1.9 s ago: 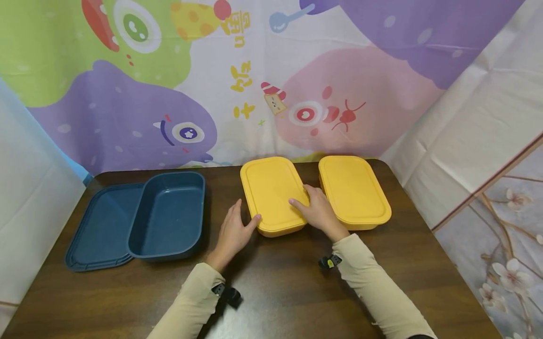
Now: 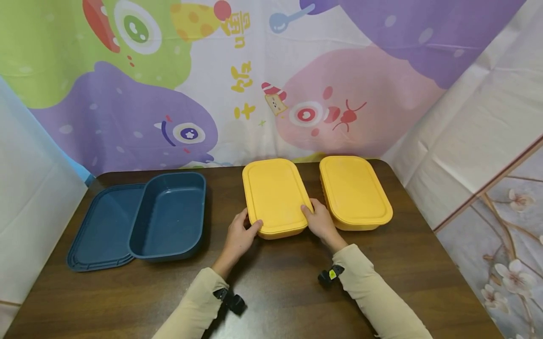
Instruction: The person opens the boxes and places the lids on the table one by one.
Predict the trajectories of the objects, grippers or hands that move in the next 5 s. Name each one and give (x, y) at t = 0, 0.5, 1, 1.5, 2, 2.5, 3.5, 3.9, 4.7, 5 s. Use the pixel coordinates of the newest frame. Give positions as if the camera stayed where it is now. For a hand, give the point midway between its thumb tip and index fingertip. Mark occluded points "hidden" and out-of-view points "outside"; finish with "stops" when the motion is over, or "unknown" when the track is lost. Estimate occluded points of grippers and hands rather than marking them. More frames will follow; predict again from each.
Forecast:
yellow plastic lid: (276, 196) (279, 197) (286, 199) (289, 201) stops
yellow plastic box: (277, 202) (280, 204) (287, 206) (289, 207) stops
left hand: (255, 211) (257, 211) (263, 214) (265, 216) (266, 217) (267, 216) (262, 209) (267, 201) (298, 214) (304, 223)
right hand: (300, 200) (303, 203) (311, 205) (314, 208) stops

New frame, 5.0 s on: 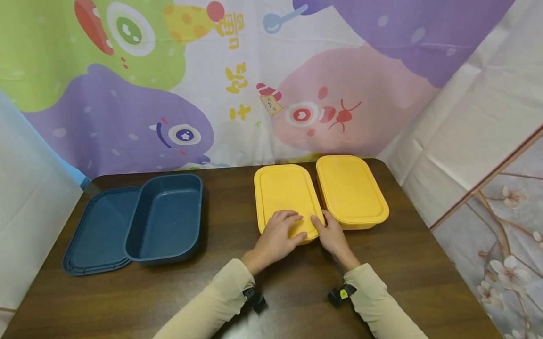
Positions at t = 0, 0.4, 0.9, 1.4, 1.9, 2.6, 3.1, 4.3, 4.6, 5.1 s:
yellow plastic lid: (287, 202) (287, 202) (287, 202) (287, 203) (288, 203) (288, 202) (288, 199) (281, 183) (275, 181) (265, 179)
left hand: (301, 223) (303, 231) (301, 234) (301, 235) (301, 235) (302, 234) (302, 229) (289, 208) (281, 204) (264, 201)
right hand: (309, 210) (309, 210) (307, 212) (306, 221) stops

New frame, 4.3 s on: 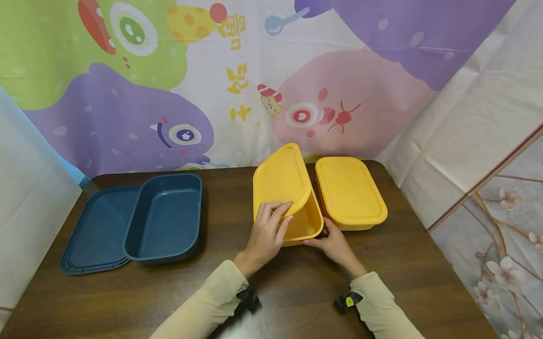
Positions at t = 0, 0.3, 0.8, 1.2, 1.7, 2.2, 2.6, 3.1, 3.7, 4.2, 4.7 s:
yellow plastic lid: (281, 184) (276, 182) (265, 179) (254, 176) (245, 182) (240, 187) (241, 189) (241, 191) (239, 193) (235, 196) (232, 200)
left hand: (289, 208) (281, 204) (264, 201) (251, 200) (240, 200) (235, 202) unknown

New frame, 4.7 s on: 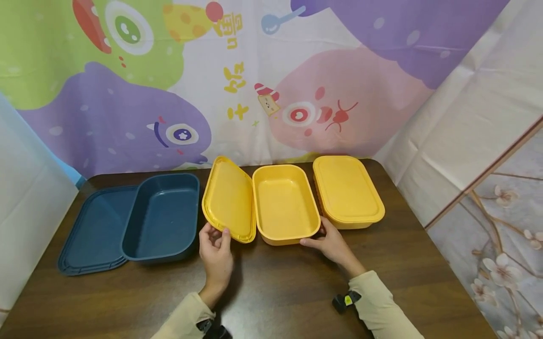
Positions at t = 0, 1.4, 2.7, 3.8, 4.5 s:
left hand: (221, 222) (224, 235) (222, 238) (224, 241) (227, 232)

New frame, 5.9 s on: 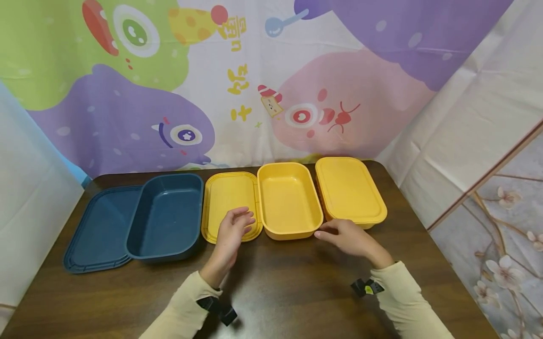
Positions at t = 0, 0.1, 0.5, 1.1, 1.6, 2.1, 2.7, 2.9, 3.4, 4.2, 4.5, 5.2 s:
left hand: (248, 210) (250, 209) (264, 206) (288, 203) (304, 204) (322, 206) (330, 214) (330, 215) (332, 219) (331, 219) stops
right hand: (311, 230) (312, 228) (321, 217) (336, 205) (348, 199) (359, 197) (369, 198) (370, 198) (374, 202) stops

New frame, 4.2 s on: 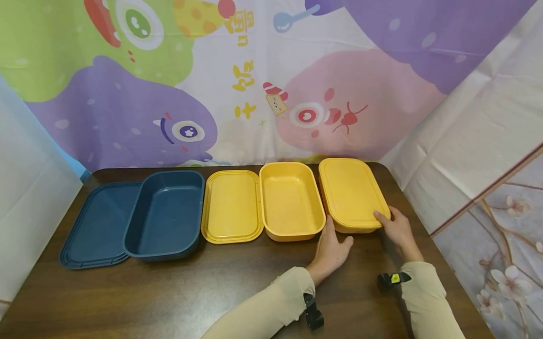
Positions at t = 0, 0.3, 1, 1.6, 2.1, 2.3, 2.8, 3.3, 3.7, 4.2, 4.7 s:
right hand: (373, 206) (373, 206) (373, 206) (372, 210) (374, 211) (373, 212) (375, 214) (370, 213) (362, 214) (351, 228) (350, 231)

